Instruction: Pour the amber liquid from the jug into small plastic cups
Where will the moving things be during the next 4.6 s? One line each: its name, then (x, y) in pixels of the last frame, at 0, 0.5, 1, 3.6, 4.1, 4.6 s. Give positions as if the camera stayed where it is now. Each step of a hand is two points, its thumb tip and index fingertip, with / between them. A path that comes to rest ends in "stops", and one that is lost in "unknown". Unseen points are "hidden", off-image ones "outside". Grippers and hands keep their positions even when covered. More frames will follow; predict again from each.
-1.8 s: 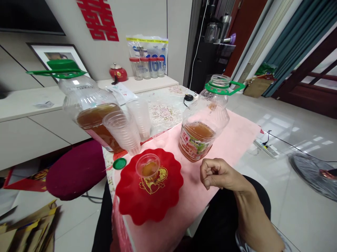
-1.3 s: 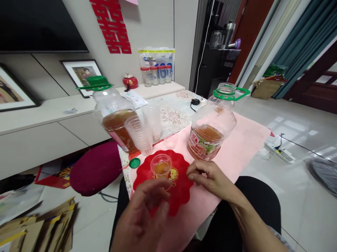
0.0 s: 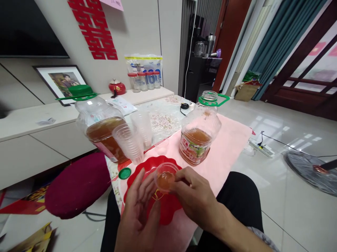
small clear plastic cup: (166, 178) (212, 178) (230, 164) (215, 117) stops
left hand: (156, 192)/(142, 171) (191, 180)/(173, 157) (210, 150)/(184, 136) (220, 164)/(215, 147) unknown
right hand: (175, 185)/(173, 193) (228, 187)/(222, 190) (243, 168)/(240, 168) (215, 114)/(217, 111) (216, 112)/(218, 110) (205, 127)/(203, 128)

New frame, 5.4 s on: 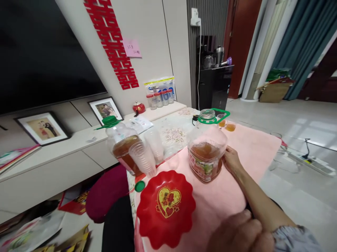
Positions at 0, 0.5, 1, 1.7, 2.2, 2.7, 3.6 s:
small clear plastic cup: (171, 162) (170, 161) (169, 159) (167, 184) stops
red scalloped tray: (166, 207) (166, 207) (166, 207) (166, 207) (167, 206) (158, 216) (173, 195)

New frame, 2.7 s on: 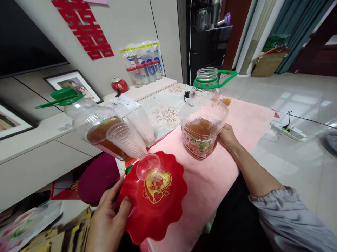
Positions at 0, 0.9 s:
red scalloped tray: (153, 196) (167, 177)
left hand: (129, 192)/(122, 178) (153, 180)/(141, 164)

